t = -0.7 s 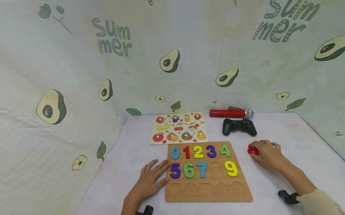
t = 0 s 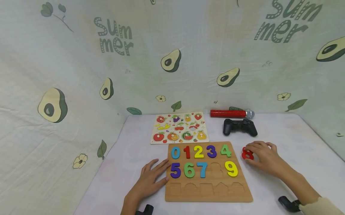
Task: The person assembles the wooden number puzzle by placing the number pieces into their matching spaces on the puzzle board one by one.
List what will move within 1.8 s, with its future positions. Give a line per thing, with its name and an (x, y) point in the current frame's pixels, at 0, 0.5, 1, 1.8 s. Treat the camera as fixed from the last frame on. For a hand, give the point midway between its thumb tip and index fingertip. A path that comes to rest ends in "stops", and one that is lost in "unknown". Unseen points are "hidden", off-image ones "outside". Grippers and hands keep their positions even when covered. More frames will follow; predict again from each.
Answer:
red number 8 puzzle piece: (248, 154) (241, 158) (235, 163) (226, 168)
right hand: (248, 158) (241, 162) (234, 167) (224, 173)

